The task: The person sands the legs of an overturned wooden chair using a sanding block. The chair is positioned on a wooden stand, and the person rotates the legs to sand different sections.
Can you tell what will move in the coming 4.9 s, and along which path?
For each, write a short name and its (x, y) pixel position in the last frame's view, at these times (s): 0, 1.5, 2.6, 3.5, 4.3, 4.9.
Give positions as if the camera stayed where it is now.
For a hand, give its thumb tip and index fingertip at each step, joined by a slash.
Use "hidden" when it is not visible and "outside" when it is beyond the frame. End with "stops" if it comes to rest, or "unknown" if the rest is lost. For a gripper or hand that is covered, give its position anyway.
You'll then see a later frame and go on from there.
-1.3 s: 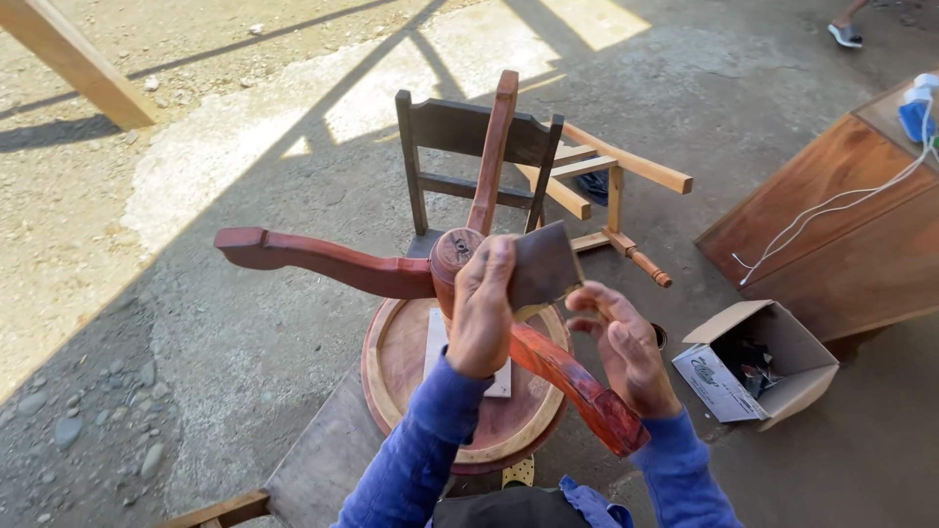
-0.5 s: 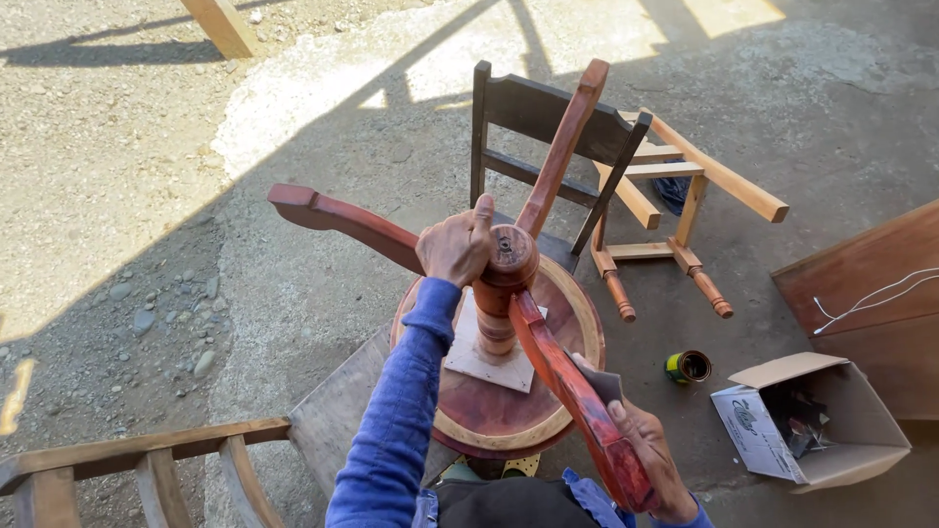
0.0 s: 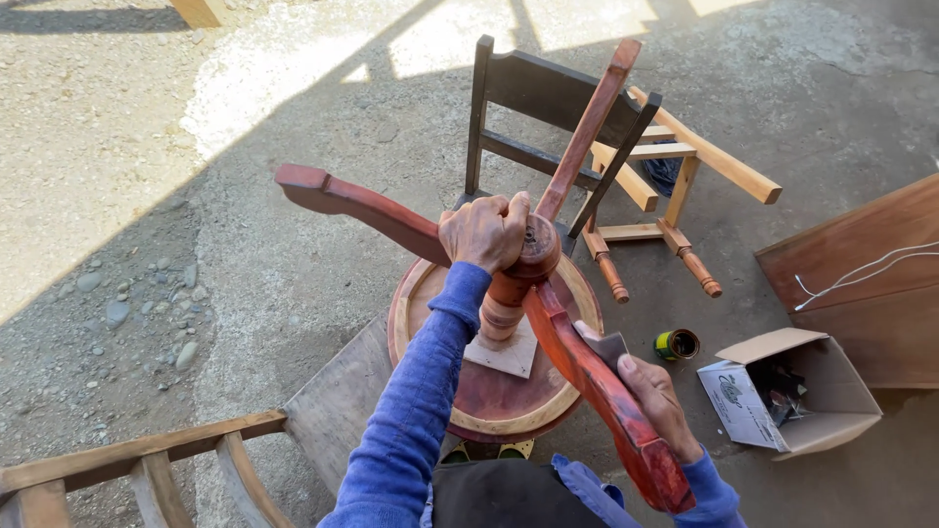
folded gray sandpaper: (607, 349) (620, 325) (566, 341) (581, 358) (561, 349) (560, 328)
red three-legged wooden pedestal table: (509, 289) (527, 292) (528, 298) (559, 286) (554, 288) (554, 293)
left hand: (523, 197)/(514, 218) (537, 207)/(534, 221) (572, 228)/(557, 237) (583, 225)/(570, 230) stops
right hand: (623, 358)/(597, 350) (557, 312)/(548, 309) (570, 344)/(554, 328) (587, 365)/(575, 340) (569, 350)/(550, 337) (565, 337)/(546, 329)

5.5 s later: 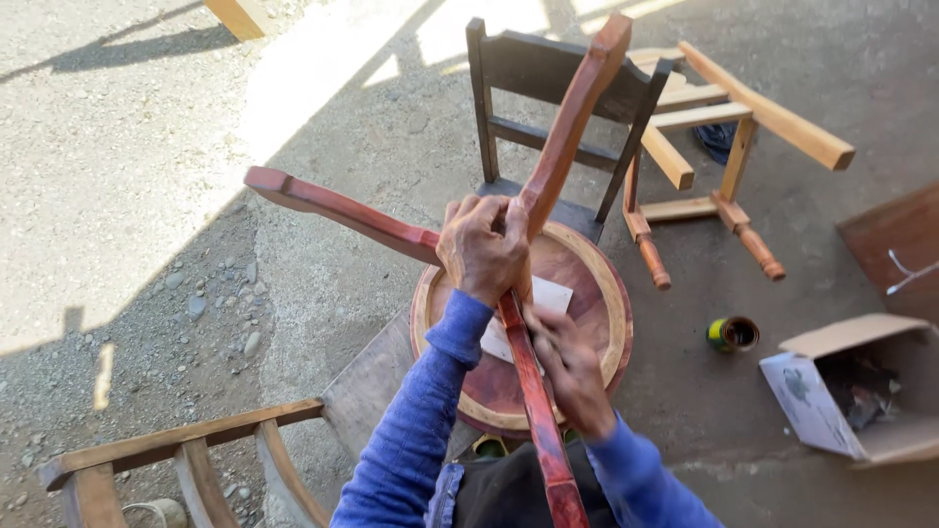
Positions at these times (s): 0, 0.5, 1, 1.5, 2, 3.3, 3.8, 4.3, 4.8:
folded gray sandpaper: (534, 323) (524, 298) (518, 296) (522, 300) (517, 297) (520, 294) (530, 305) (722, 439) (531, 440)
red three-legged wooden pedestal table: (514, 286) (500, 288) (482, 290) (470, 290) (470, 291) (446, 286) (436, 283) (429, 309) (374, 325)
left hand: (518, 199)/(514, 207) (518, 193)/(514, 206) (514, 194)/(512, 204) (512, 195)/(509, 202) (510, 197)/(511, 203) (503, 199)/(503, 203) (501, 202)/(501, 205) (460, 208)/(465, 187) (467, 476)/(535, 434)
right hand: (537, 334)/(525, 311) (536, 316)/(521, 301) (529, 311)/(518, 294) (535, 320)/(524, 304) (527, 313)/(515, 299) (528, 304)/(517, 289) (548, 332)/(536, 314) (755, 447)/(725, 417) (614, 473)/(623, 467)

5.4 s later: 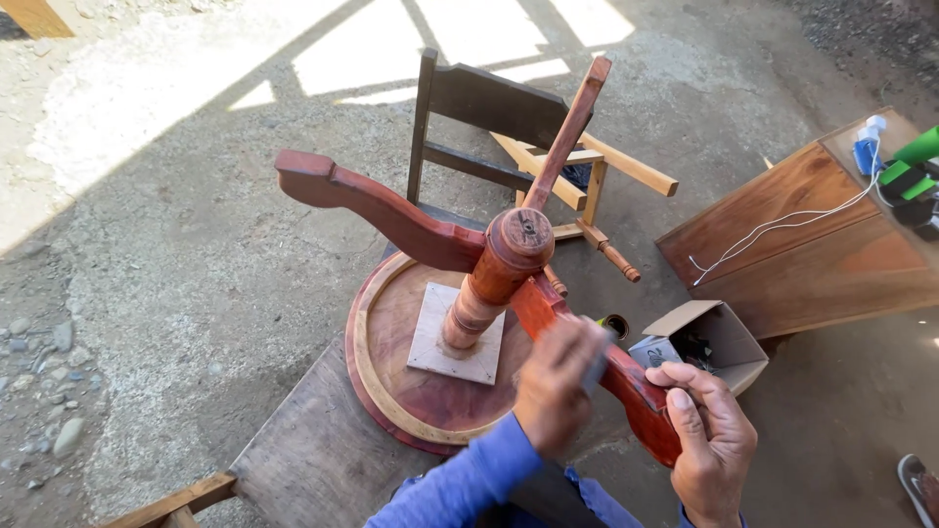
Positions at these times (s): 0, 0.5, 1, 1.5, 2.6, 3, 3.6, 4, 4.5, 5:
folded gray sandpaper: (597, 361) (571, 331) (548, 305) (544, 299) (541, 307) (548, 316) (620, 391) (613, 378) (579, 359) (620, 386)
left hand: (583, 398)/(614, 343) (609, 389)/(600, 343) (568, 336)/(558, 304) (551, 299)/(542, 280) (532, 319)/(548, 286) (546, 326)/(561, 303) (601, 381)/(619, 361) (594, 382)/(623, 370) (571, 369)/(606, 362) (584, 390)/(621, 376)
right hand: (675, 392)/(668, 367) (687, 383)/(677, 361) (681, 387)/(674, 359) (648, 407)/(637, 380) (654, 395)/(663, 371) (652, 395)/(653, 373) (677, 396)/(673, 377) (684, 398)/(682, 384) (703, 399)/(686, 379) (705, 401)/(680, 376)

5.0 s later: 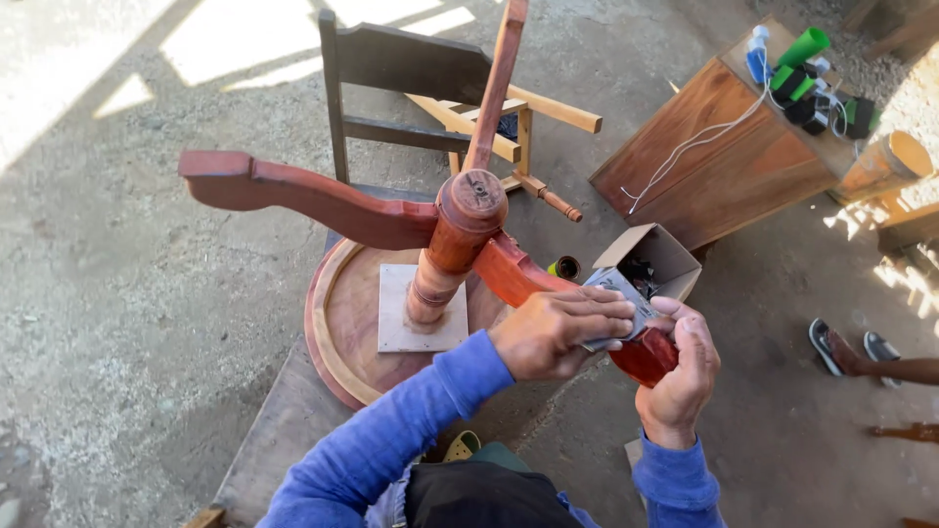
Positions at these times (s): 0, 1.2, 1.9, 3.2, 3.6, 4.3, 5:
folded gray sandpaper: (612, 326) (583, 314) hidden hidden hidden hidden (509, 267)
red three-legged wooden pedestal table: (452, 249) (450, 255) (452, 252) (453, 245) (467, 249) (477, 264) (481, 256)
left hand: (576, 337)/(612, 317) (597, 333)/(606, 308) (620, 336)/(627, 305) (561, 337)/(554, 301) (537, 297)/(517, 268) (540, 295)/(524, 273) (524, 277)/(514, 255)
right hand: (688, 322)/(660, 304) (683, 327)/(659, 306) (702, 321)/(663, 299) (638, 355)/(600, 323) (646, 360)/(607, 310) (659, 362)/(629, 318) (681, 358)/(634, 311)

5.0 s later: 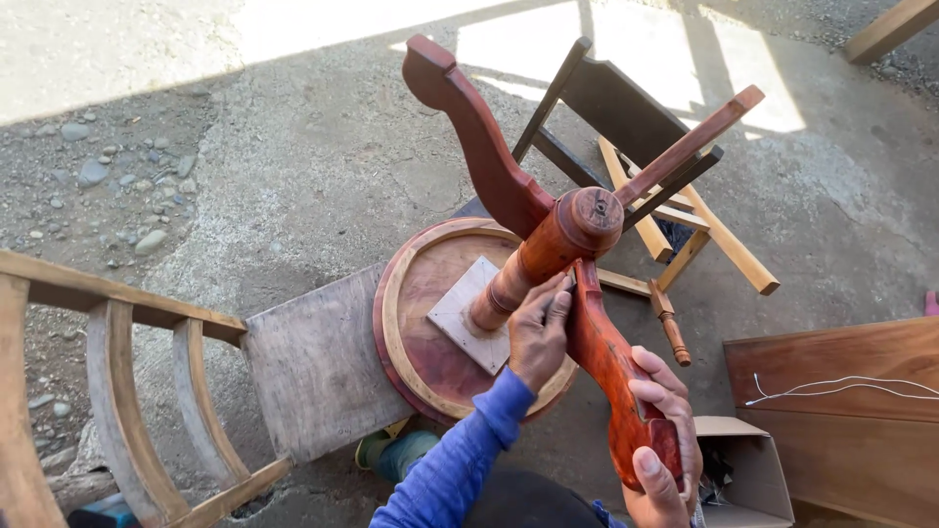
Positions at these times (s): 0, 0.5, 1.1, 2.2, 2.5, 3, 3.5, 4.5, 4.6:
folded gray sandpaper: (563, 290) (562, 325) (550, 313) (629, 418) (628, 429) (645, 425) (652, 487) (631, 479) (634, 463)
left hand: (569, 306)/(575, 287) (564, 330)/(560, 307) (557, 318)/(553, 299) (609, 430)/(609, 395) (608, 442)/(610, 402) (640, 482)/(642, 440) (633, 501)/(636, 451) (624, 514)/(626, 468) (622, 507)/(624, 462)
right hand: (643, 453)/(635, 392) (641, 448)/(638, 392) (641, 443)/(639, 388) (690, 457)/(647, 381) (694, 447)/(649, 371) (702, 441)/(651, 364) (701, 450)/(654, 370) (696, 444)/(656, 370) (697, 442)/(657, 370)

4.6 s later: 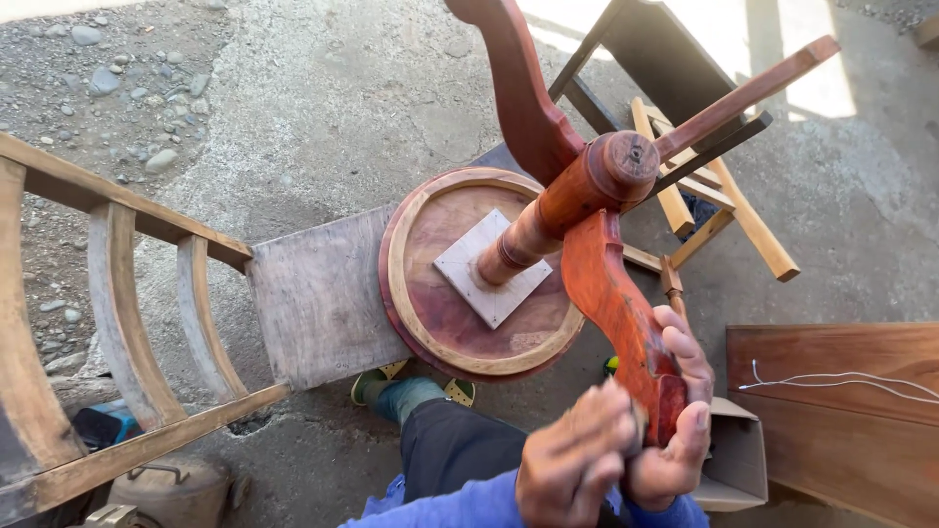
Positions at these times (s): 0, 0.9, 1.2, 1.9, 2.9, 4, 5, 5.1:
folded gray sandpaper: (632, 422) (618, 422) (629, 407) (591, 283) hidden hidden hidden hidden
red three-legged wooden pedestal table: (563, 205) (552, 204) (547, 205) (552, 209) (571, 186) (569, 190) (579, 189) (583, 188)
left hand: (614, 462)/(623, 421) (603, 453)/(613, 412) (606, 429)/(615, 386) (589, 289)/(591, 265) (577, 192)/(573, 170) (560, 194)/(563, 176) (606, 164)/(603, 139) (602, 172)/(601, 143)
right hand: (704, 408)/(672, 334) (678, 397)/(662, 329) (679, 397)/(659, 327) (714, 426)/(669, 334) (621, 117)/(614, 118) (620, 123)/(615, 119) (658, 126)/(645, 112) (662, 122)/(647, 109)

